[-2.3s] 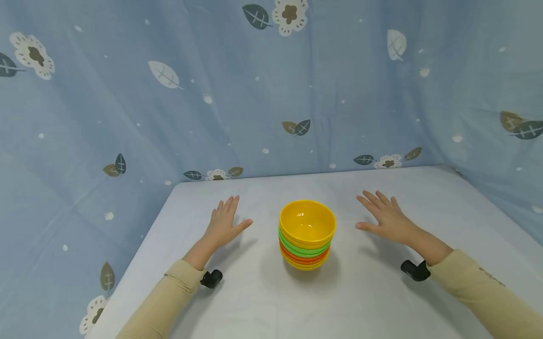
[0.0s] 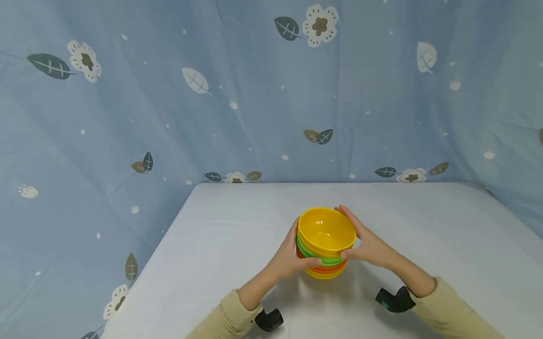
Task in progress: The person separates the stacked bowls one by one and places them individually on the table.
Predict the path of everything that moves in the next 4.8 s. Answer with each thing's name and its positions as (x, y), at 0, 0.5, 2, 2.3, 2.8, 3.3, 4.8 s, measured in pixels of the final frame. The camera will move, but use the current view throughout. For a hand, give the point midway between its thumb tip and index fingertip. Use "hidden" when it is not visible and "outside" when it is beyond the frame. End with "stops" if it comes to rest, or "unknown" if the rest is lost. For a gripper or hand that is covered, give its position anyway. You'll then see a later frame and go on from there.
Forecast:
yellow plastic bowl: (327, 232) (327, 231) (332, 226) (339, 219) (356, 205) (375, 195) (423, 196)
right hand: (336, 228) (335, 231) (340, 225) (347, 219) (368, 206) (388, 196) (429, 197)

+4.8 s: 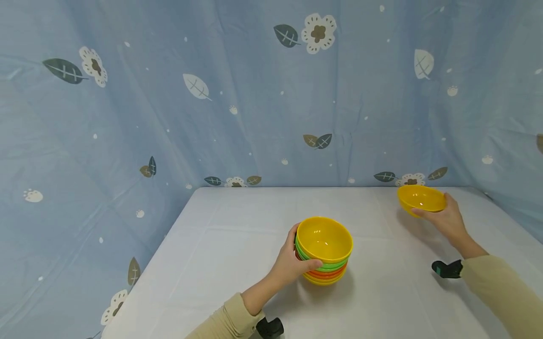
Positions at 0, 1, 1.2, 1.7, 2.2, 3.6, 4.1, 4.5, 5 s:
right hand: (428, 202) (435, 207) (437, 207) (440, 209) (431, 194) (331, 241) (329, 241) (329, 241) (334, 230)

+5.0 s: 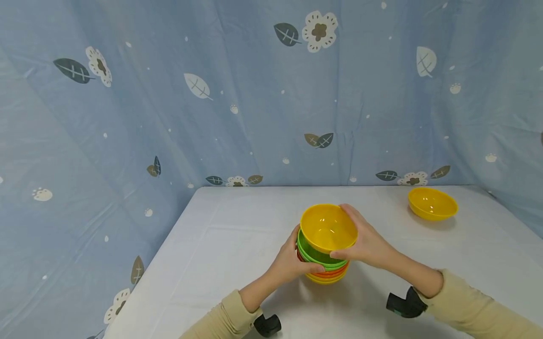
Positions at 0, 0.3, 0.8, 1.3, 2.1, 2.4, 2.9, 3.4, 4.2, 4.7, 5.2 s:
yellow plastic bowl: (328, 229) (333, 219) (336, 204) (338, 194) (343, 191) (345, 192) (350, 196) (355, 200) stops
right hand: (335, 229) (339, 219) (342, 204) (345, 194) (348, 191) (351, 192) (355, 196) (359, 199) (361, 204) stops

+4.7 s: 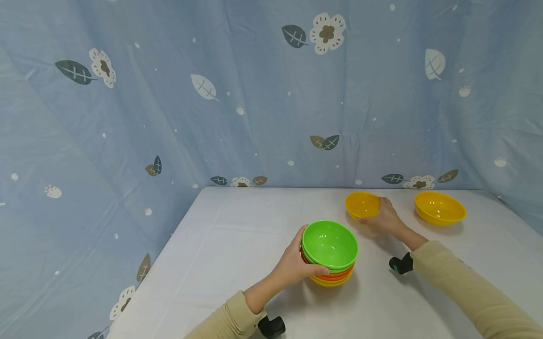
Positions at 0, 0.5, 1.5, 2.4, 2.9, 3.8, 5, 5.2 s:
green plastic bowl: (330, 245) (330, 245) (330, 245) (330, 245) (329, 243) (330, 241) (311, 203) (307, 201)
right hand: (368, 210) (367, 209) (360, 228) (341, 251) stops

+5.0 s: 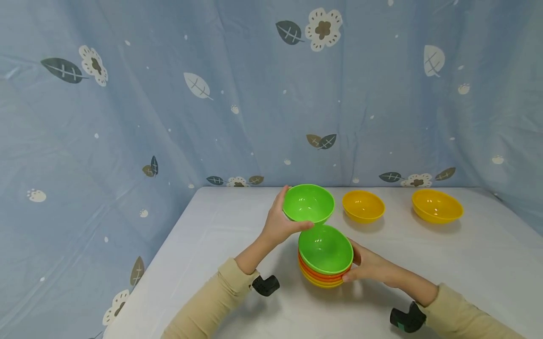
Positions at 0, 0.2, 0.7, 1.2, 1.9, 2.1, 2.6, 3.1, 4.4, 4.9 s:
green plastic bowl: (308, 204) (304, 202) (299, 199) (293, 201) (292, 208) (292, 209) (291, 212) (291, 207) stops
left hand: (299, 202) (295, 199) (291, 198) (286, 199) (285, 204) (285, 204) (284, 208) stops

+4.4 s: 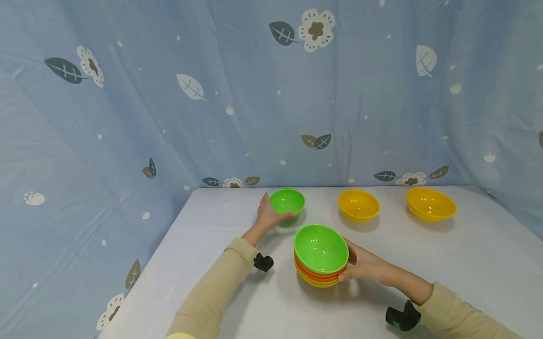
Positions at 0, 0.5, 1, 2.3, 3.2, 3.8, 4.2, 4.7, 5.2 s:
green plastic bowl: (321, 250) (321, 250) (321, 250) (321, 250) (321, 249) (316, 238) (310, 229) (299, 219) (282, 208)
left hand: (278, 204) (277, 208) (279, 210) (309, 249) (311, 248) (305, 237) (299, 229) (288, 218) (271, 210)

